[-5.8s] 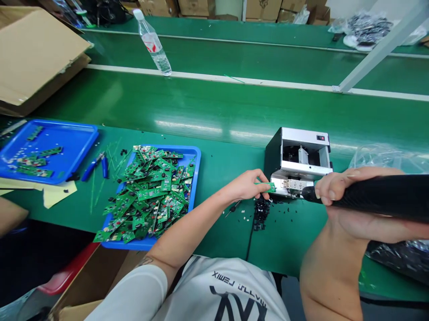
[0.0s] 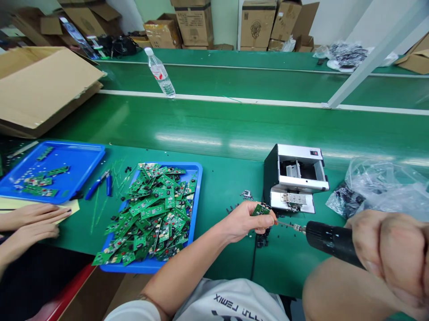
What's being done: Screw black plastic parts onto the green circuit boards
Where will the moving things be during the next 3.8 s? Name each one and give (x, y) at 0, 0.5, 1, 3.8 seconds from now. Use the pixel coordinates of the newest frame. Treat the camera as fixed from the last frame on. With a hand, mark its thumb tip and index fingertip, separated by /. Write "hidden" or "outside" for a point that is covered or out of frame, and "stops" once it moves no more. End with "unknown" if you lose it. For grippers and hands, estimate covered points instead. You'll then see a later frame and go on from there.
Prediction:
black electric screwdriver: (362, 248) (360, 229) (357, 211) (322, 220)
small green circuit board: (263, 211) (255, 205) (260, 203) (268, 149)
left hand: (276, 221)/(272, 225) (265, 201)/(261, 205) (272, 202)/(268, 201) (167, 196)/(171, 191)

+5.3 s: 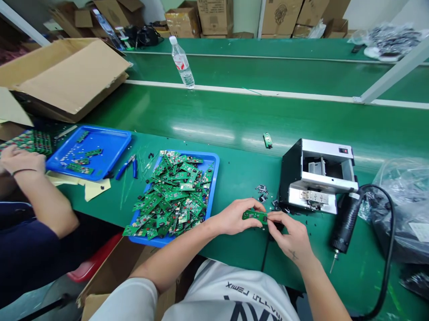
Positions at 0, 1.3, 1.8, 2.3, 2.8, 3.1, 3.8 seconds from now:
black electric screwdriver: (346, 223) (344, 223) (427, 238) outside (402, 216) (393, 195) (373, 185)
small green circuit board: (255, 217) (281, 194) (283, 195) (285, 195) stops
left hand: (264, 226)/(265, 214) (285, 198)/(286, 194) (288, 199)/(284, 194) (290, 200)/(285, 196) stops
right hand: (269, 225)/(267, 217) (343, 209)/(352, 209) outside/(426, 219) outside/(394, 187) outside/(385, 179) outside/(387, 157) outside/(350, 169)

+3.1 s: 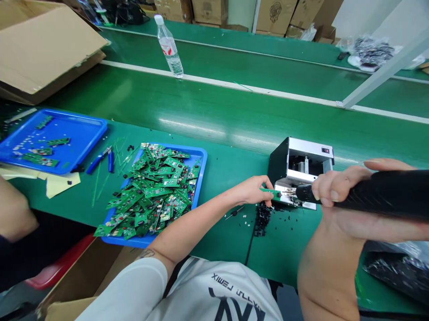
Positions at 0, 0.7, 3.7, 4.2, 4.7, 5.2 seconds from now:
black electric screwdriver: (369, 193) (354, 183) hidden (362, 203) (342, 220) (321, 221)
small green circuit board: (271, 193) (272, 193) (274, 195) (273, 194) (256, 198) (247, 190)
left hand: (275, 197)/(273, 193) (277, 197)/(274, 193) (277, 199)/(274, 195) (276, 199)/(273, 194) (259, 199)/(258, 192) (256, 188)/(253, 189)
right hand: outside/(364, 157) outside/(332, 168) unknown

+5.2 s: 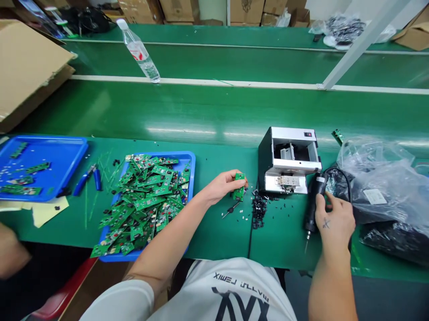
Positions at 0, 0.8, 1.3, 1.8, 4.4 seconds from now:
black electric screwdriver: (315, 203) (317, 196) (317, 196) (317, 196) (387, 194)
small green circuit board: (239, 185) (248, 192) (250, 199) (258, 209) (264, 186)
left hand: (246, 182)/(245, 184) (253, 194)/(251, 192) (256, 202)/(257, 203) (260, 207)/(259, 207) (266, 182)/(263, 183)
right hand: (321, 198)/(327, 194) (285, 223)/(281, 219) (281, 212)/(282, 206) (278, 216)/(276, 213) outside/(379, 168)

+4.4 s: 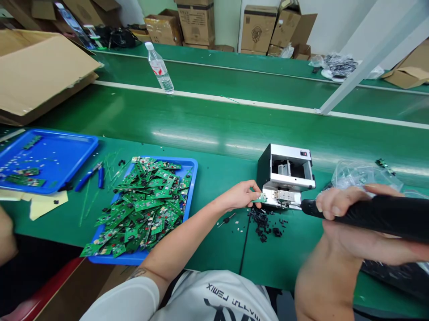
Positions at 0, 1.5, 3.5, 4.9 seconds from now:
black electric screwdriver: (372, 214) (348, 205) (340, 208) hidden
small green circuit board: (261, 198) (262, 199) (252, 202) (253, 201)
left hand: (263, 195)/(260, 196) (263, 195)/(261, 197) (263, 211)/(260, 207) (264, 210)/(262, 207)
right hand: outside/(363, 189) outside/(320, 191) outside/(382, 182) unknown

